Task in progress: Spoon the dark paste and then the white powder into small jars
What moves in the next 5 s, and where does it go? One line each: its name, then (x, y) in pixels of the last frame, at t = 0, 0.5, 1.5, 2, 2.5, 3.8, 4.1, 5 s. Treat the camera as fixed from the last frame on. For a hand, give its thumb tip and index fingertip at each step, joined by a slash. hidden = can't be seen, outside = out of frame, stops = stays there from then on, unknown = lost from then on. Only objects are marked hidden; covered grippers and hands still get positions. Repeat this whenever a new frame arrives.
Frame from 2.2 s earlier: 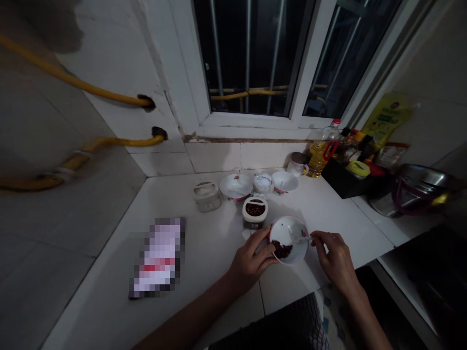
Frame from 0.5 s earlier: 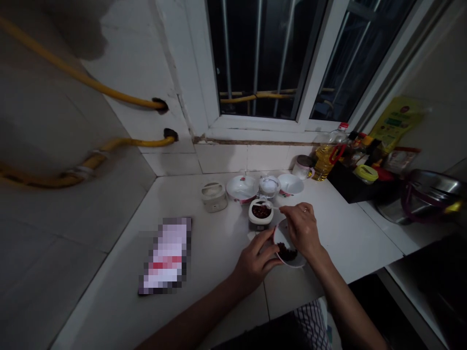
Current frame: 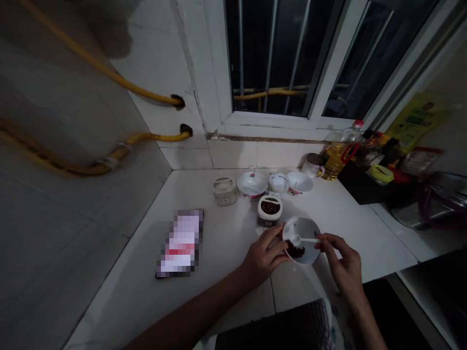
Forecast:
small white plastic spoon: (305, 240) (315, 239) (307, 244) (308, 244) (291, 206) (318, 243) (306, 248) (307, 238)
right hand: (322, 241)/(318, 239) (330, 242)/(325, 237) (321, 242)/(318, 244) (324, 243)/(319, 244) (308, 206)/(303, 205) (331, 244)/(324, 241) (319, 243)/(315, 247) (325, 236)/(320, 238)

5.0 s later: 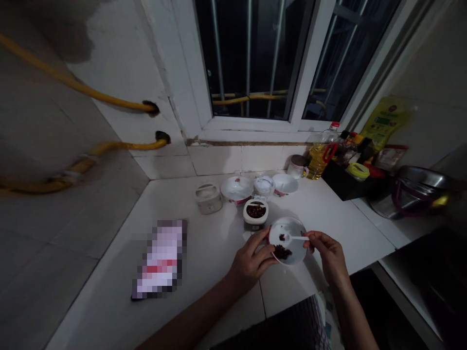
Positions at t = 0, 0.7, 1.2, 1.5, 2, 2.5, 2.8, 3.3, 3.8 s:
small white plastic spoon: (293, 237) (266, 206) (288, 237) (297, 236) (293, 244) stops
right hand: (309, 234)/(306, 237) (281, 211)/(271, 209) (303, 241)/(296, 239) (313, 244)/(306, 240) (306, 240)/(302, 243) stops

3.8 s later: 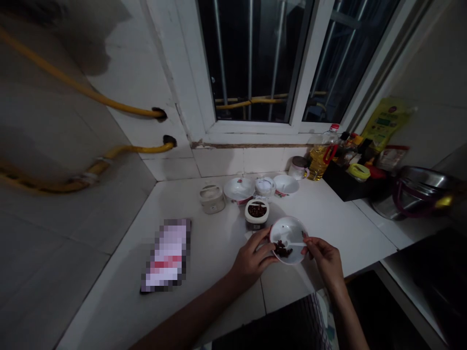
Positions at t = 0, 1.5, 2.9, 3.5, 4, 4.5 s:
small white plastic spoon: (294, 244) (266, 208) (294, 248) (295, 244) (295, 246) (279, 206)
right hand: (306, 240)/(303, 243) (282, 213)/(270, 212) (305, 245)/(303, 248) (309, 243)/(306, 245) (309, 244)/(306, 246) (293, 206)/(289, 207)

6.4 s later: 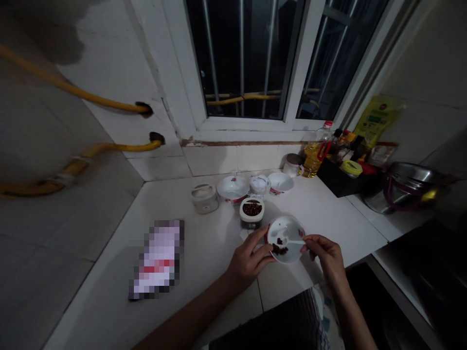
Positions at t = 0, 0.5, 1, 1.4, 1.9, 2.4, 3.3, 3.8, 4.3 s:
white bowl with dark paste: (285, 239) (282, 234) (279, 237) (279, 235) (287, 241) (288, 243) (281, 233) (276, 235) (280, 233)
small white plastic spoon: (292, 242) (290, 226) (263, 203) (269, 208) (283, 244) (287, 250) (284, 216) (261, 203) (284, 216)
left hand: (274, 258)/(271, 248) (270, 250)/(270, 241) (270, 250)/(268, 243) (271, 251)/(268, 244) (275, 259)/(273, 250) (276, 261)/(272, 253) (268, 248)/(268, 242) stops
right hand: (305, 239)/(303, 241) (306, 225)/(303, 226) (274, 204)/(268, 204) (284, 213)/(274, 210) (299, 247)/(286, 246) (300, 246)/(295, 248) (300, 217)/(297, 217) (274, 211)/(265, 209) (301, 221)/(296, 216)

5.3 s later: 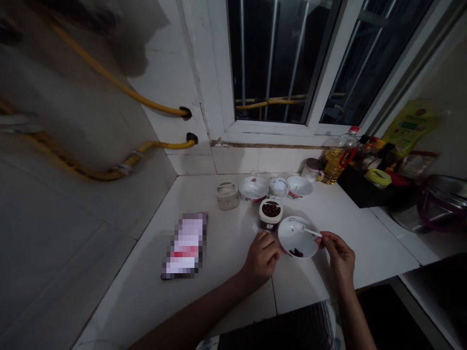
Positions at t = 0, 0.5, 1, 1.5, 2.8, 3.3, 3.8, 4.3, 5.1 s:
white bowl with dark paste: (298, 237) (298, 237) (298, 235) (299, 239) (306, 250) (302, 244) (298, 243) (293, 242) (306, 248)
small white plastic spoon: (307, 230) (307, 231) (309, 232) (310, 232) (306, 257) (313, 249) (292, 210) (286, 211) (305, 257)
left hand: (276, 248)/(276, 262) (287, 254)/(285, 237) (288, 254)/(287, 243) (291, 258)/(288, 251) (294, 267)/(295, 259) (291, 260)/(288, 255) (291, 260)/(286, 253) (292, 261)/(288, 253) (294, 267)/(292, 258)
right hand: (324, 236)/(321, 234) (324, 233)/(319, 233) (324, 237)/(321, 235) (326, 240)/(322, 236) (320, 260)/(310, 256) (331, 257)/(322, 251) (306, 215)/(298, 211) (302, 224)/(290, 215) (321, 255)/(313, 256)

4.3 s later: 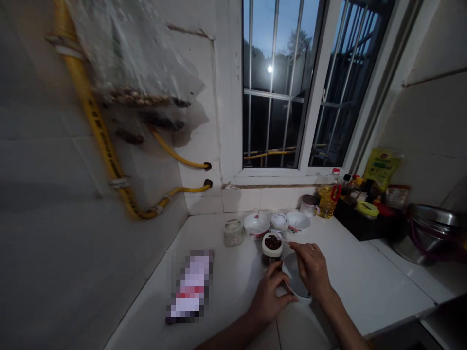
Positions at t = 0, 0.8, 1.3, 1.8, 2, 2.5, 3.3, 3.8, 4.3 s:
white bowl with dark paste: (296, 278) (307, 282) (307, 282) (306, 280) (301, 274) (298, 272) (296, 273) (305, 280) (304, 278)
small white plastic spoon: (284, 241) (305, 288) (308, 286) (306, 279) (304, 274) (302, 248) (286, 239) (303, 276) (303, 283)
right hand: (299, 252)/(288, 245) (320, 284)/(313, 287) (320, 282)/(315, 284) (315, 276)/(311, 278) (318, 273)/(316, 273) (316, 248)/(314, 248) (301, 245)/(294, 241) (316, 273)/(309, 273) (312, 280)/(311, 284)

